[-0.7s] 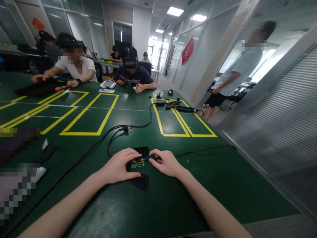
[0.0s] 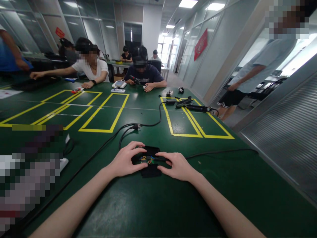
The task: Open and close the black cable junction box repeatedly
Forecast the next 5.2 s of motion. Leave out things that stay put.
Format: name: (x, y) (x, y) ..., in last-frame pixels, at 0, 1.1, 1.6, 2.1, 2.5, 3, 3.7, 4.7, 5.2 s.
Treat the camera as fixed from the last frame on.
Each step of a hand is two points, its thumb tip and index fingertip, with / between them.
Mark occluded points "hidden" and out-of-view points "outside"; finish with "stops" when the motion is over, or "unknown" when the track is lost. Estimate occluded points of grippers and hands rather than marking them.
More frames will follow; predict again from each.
green circuit board with black cable: (148, 160) (147, 158) (147, 168) (150, 163) stops
black junction box base: (151, 172) (147, 173) (147, 173) (150, 166) stops
left hand: (145, 164)/(147, 153) (136, 157)/(136, 158) (135, 167)/(133, 167) (137, 160)/(138, 161) (138, 157)/(138, 163) (141, 157)/(139, 160) (141, 156)/(143, 157) (139, 157)/(138, 157) (137, 155)/(137, 155)
right hand: (158, 168)/(154, 156) (158, 156)/(157, 158) (157, 167)/(158, 170) (160, 157)/(162, 165) (159, 158)/(162, 166) (160, 159)/(160, 162) (159, 156)/(157, 154) (160, 158)/(155, 150) (160, 159)/(155, 152)

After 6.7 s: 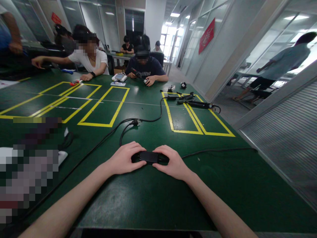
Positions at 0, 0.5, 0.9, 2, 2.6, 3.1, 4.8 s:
black junction box lid: (149, 157) (149, 157) (149, 157) (150, 159) (155, 159) (161, 142) (221, 130)
black junction box base: (149, 161) (149, 162) (149, 161) (150, 162) (155, 162) (160, 145) (216, 134)
left hand: (145, 162)/(146, 155) (143, 164)/(146, 156) (144, 163)/(148, 155) (150, 164)/(153, 152) (148, 162)/(154, 155) (145, 153)/(154, 143) (147, 161)/(151, 159)
right hand: (154, 164)/(152, 156) (154, 166)/(154, 157) (151, 165)/(153, 158) (153, 163)/(150, 157) (152, 164)/(154, 158) (164, 149)/(170, 148) (225, 133)/(221, 134)

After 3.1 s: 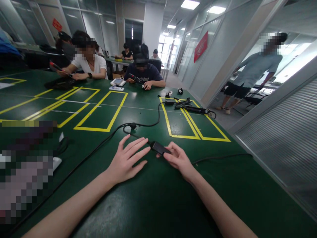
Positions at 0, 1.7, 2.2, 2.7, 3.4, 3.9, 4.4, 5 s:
green circuit board with black cable: hidden (218, 141) (217, 139) (217, 138) (215, 138) (223, 138) (214, 140) (153, 173)
black junction box lid: (159, 147) (217, 135) hidden hidden hidden hidden hidden (152, 163)
black junction box base: (158, 151) (213, 139) (214, 140) (215, 140) (213, 139) (213, 139) (204, 138) (152, 184)
left hand: (143, 159)/(152, 149) (145, 167)/(149, 165) (145, 167)/(149, 165) (145, 167)/(149, 165) (145, 167)/(148, 166) (145, 167)/(149, 166) (145, 167)/(149, 166) (148, 175)/(150, 163)
right hand: (163, 155)/(168, 154) (221, 138)/(217, 139) unknown

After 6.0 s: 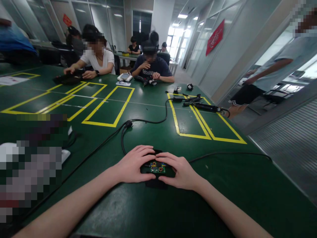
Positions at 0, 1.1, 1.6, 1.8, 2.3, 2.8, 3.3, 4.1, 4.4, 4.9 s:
green circuit board with black cable: (158, 167) (159, 158) (159, 155) (160, 154) (160, 154) (162, 158) (160, 167) (159, 168) (160, 170) (159, 170)
black junction box base: (156, 183) (160, 171) stops
left hand: (154, 178)/(158, 160) (147, 155)/(149, 156) (147, 152)/(147, 154) (147, 151)/(145, 155) (147, 152)/(147, 154) (147, 156)/(147, 157) (145, 164)/(144, 167) (145, 165)/(144, 168) (145, 168)/(143, 170) (145, 169)/(143, 172)
right hand: (160, 175)/(154, 161) (171, 157)/(168, 152) (172, 155)/(172, 158) (172, 153)/(174, 159) (173, 154)/(176, 159) (175, 158)/(178, 164) (172, 164)/(179, 170) (171, 163)/(172, 170) (171, 167)/(170, 172) (169, 166)/(173, 173)

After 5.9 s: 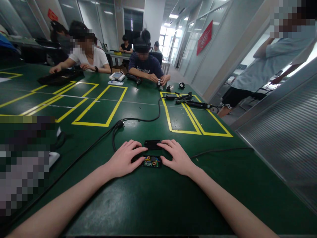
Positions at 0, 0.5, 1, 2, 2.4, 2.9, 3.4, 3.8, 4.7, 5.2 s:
black junction box lid: (152, 145) (152, 151) (152, 152) (153, 152) (154, 156) (153, 160) stops
left hand: (143, 157)/(147, 151) (143, 158)/(146, 157) (143, 158)/(141, 159) (142, 159)/(141, 158) (144, 167)/(146, 156) (144, 168)/(145, 161) (143, 168)/(145, 162) (143, 168)/(146, 161) (151, 168)/(148, 163) (153, 169)/(153, 157)
right hand: (161, 156)/(156, 146) (160, 156)/(155, 157) (161, 157)/(156, 158) (162, 159)/(156, 160) (166, 165)/(161, 170) (161, 171)/(161, 166) (158, 169)/(156, 160) (156, 170)/(157, 163) (155, 170)/(153, 162) (155, 168)/(152, 159)

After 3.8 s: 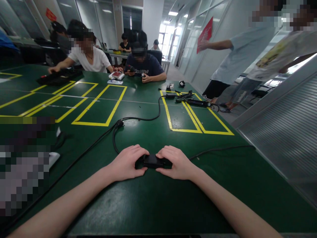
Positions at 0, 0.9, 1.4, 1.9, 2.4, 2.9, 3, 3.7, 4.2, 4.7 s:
black junction box lid: (153, 160) (153, 162) (153, 161) (156, 162) (196, 121) (209, 128) (210, 130) (216, 129) hidden hidden
black junction box base: (153, 165) (153, 167) (153, 165) (156, 167) (195, 125) (208, 130) (209, 132) (211, 132) (211, 131) (205, 131)
left hand: (143, 167)/(147, 160) (151, 167)/(148, 162) (153, 168)/(154, 157) (154, 167)/(154, 159) (147, 158)/(156, 147) (149, 165)/(155, 159) (148, 165)/(154, 159) (148, 165)/(151, 161) stops
right hand: (156, 169)/(158, 162) (155, 169)/(154, 161) (156, 167)/(152, 159) (158, 175)/(159, 163) (198, 127)/(204, 131) (207, 131)/(212, 131) (208, 132)/(213, 131) (219, 127)/(217, 127) (210, 131)/(223, 122) (206, 132)/(210, 130)

